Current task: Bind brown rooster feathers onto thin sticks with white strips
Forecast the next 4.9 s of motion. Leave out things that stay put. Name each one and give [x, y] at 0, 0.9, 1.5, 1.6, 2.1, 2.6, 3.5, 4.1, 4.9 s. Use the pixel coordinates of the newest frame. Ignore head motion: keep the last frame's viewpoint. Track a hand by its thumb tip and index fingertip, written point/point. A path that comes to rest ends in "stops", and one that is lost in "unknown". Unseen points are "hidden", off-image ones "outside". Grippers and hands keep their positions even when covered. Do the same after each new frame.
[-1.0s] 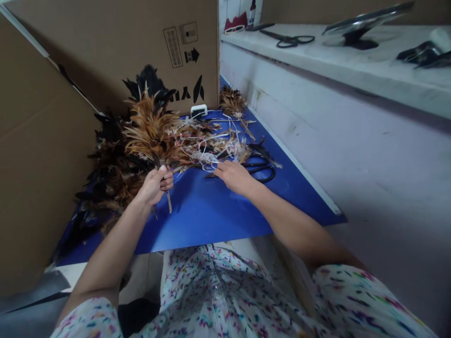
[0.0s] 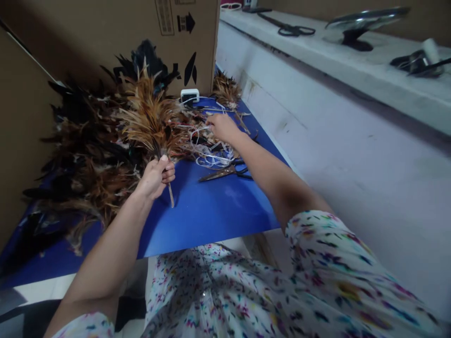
brown and black feather bundle on a thin stick: [149, 116] [142, 114] [141, 114] [140, 113] [140, 114] [140, 113] [142, 111] stops
tangle of white binding strips: [212, 141] [222, 140] [212, 144] [211, 145] [211, 146] [211, 142] stops

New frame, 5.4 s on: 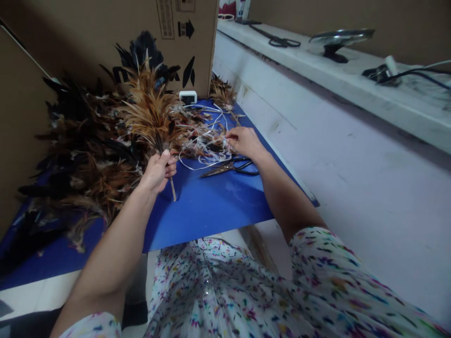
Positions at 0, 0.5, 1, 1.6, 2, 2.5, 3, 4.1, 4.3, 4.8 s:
brown and black feather bundle on a thin stick: [150, 106] [151, 105] [152, 105] [157, 108] [159, 107] [162, 108] [162, 116] [151, 126] [149, 125] [156, 123]
tangle of white binding strips: [208, 140] [206, 140] [219, 134] [211, 145] [214, 148] [213, 149] [212, 151] [207, 147] stops
left hand: [172, 149]/[170, 158] [172, 149]/[172, 156] [172, 150]/[170, 158] [175, 153]/[175, 159] [176, 153]/[176, 161] [182, 151]/[178, 161] [186, 149]/[183, 163] [179, 147]/[177, 162] [177, 148]/[177, 160] [183, 150]/[180, 164]
right hand: [230, 141]/[224, 140] [216, 140]/[215, 142] [249, 104]/[248, 112] [206, 169]/[203, 172] [234, 144]/[225, 138] [224, 146]/[223, 149] [202, 159]/[204, 160] [203, 172]/[207, 169] [206, 171]/[209, 169] [206, 167]/[207, 165]

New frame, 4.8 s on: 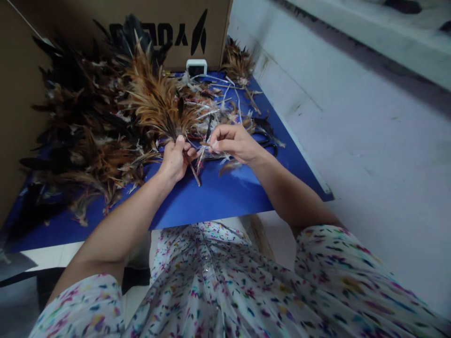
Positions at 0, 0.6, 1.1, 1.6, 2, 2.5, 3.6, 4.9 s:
brown and black feather bundle on a thin stick: [155, 94] [167, 91] [158, 90] [166, 87] [159, 86] [143, 81] [130, 66] [91, 73]
tangle of white binding strips: [214, 128] [214, 129] [211, 128] [216, 127] [221, 125] [221, 123] [214, 121] [204, 130]
left hand: [185, 129]/[182, 144] [190, 131]/[184, 145] [185, 125]/[182, 142] [192, 127]/[186, 145] [185, 126]/[182, 140] [177, 120]/[173, 136] [169, 116]/[169, 132] [145, 110]/[150, 124]
right hand: [211, 148]/[212, 146] [200, 162]/[203, 161] [210, 141]/[212, 138] [233, 105]/[231, 108] [251, 93]/[251, 97] [273, 83]/[271, 85] [198, 149]/[186, 132] [195, 178]/[198, 181]

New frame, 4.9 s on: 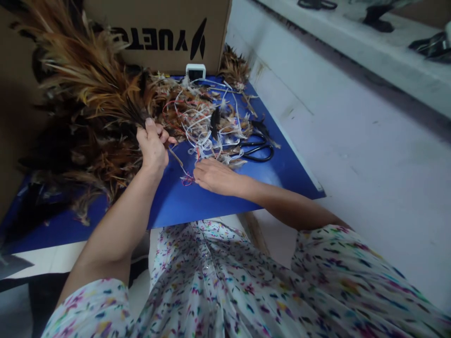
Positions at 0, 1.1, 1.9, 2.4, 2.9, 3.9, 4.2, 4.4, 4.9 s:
brown and black feather bundle on a thin stick: [99, 75] [88, 71] [107, 73] [113, 75] [116, 75] [127, 76] [130, 74] stops
tangle of white binding strips: [205, 131] [206, 124] [212, 120] stops
left hand: [148, 112]/[153, 125] [146, 110]/[150, 126] [156, 113]/[156, 132] [162, 119]/[160, 134] [163, 119]/[163, 132] [169, 122]/[168, 135] [173, 119]/[170, 134] stops
right hand: [196, 178]/[198, 180] [219, 115]/[211, 117] unknown

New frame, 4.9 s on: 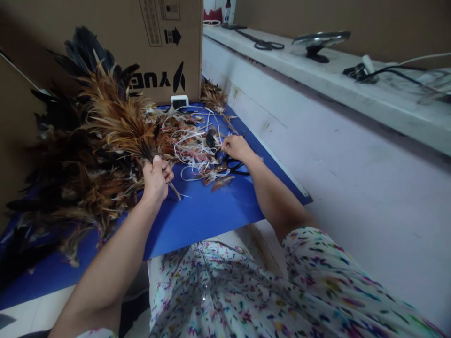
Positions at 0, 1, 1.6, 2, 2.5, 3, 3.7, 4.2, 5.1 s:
brown and black feather bundle on a thin stick: [121, 116] [121, 116] [129, 122] [131, 125] [124, 124] [127, 126] [121, 123] [127, 123] [121, 120]
tangle of white binding strips: [197, 144] [202, 142] [191, 155] [192, 154] [195, 155] [195, 152] [195, 151] [197, 148] [199, 148]
left hand: [162, 149]/[160, 164] [163, 148]/[160, 164] [163, 152]/[164, 164] [166, 151]/[165, 164] [162, 149]/[160, 164] [158, 147]/[158, 162] [157, 147]/[157, 162] [158, 147]/[159, 160] [153, 150]/[157, 159]
right hand: [224, 147]/[222, 149] [223, 122]/[223, 127] [187, 165]/[185, 169] [185, 169]/[183, 171] [190, 167]/[185, 167] [180, 181]/[179, 183] [183, 166]/[185, 166] [176, 169]/[180, 169] [216, 145]/[214, 145]

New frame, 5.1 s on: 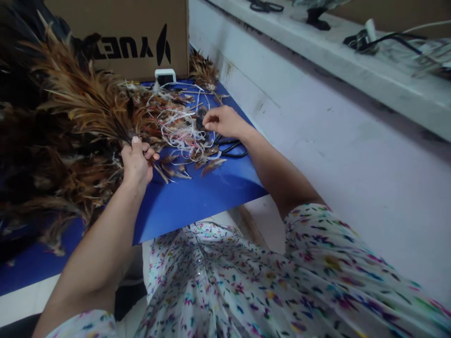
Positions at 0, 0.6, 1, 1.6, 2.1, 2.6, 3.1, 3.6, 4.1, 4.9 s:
brown and black feather bundle on a thin stick: [92, 94] [92, 95] [92, 94] [92, 98] [89, 97] [85, 99] stops
tangle of white binding strips: [187, 130] [184, 132] [181, 130] [180, 127] [180, 124] [183, 121] [186, 120] [184, 127] [187, 120] hidden
right hand: [206, 127]/[203, 127] [203, 135]/[201, 137] [200, 142]/[199, 144] [187, 153]/[185, 146] [178, 155]/[176, 151] [186, 134]/[183, 134] [204, 124]/[199, 124] [193, 134]/[188, 127] [157, 141]/[154, 134] unknown

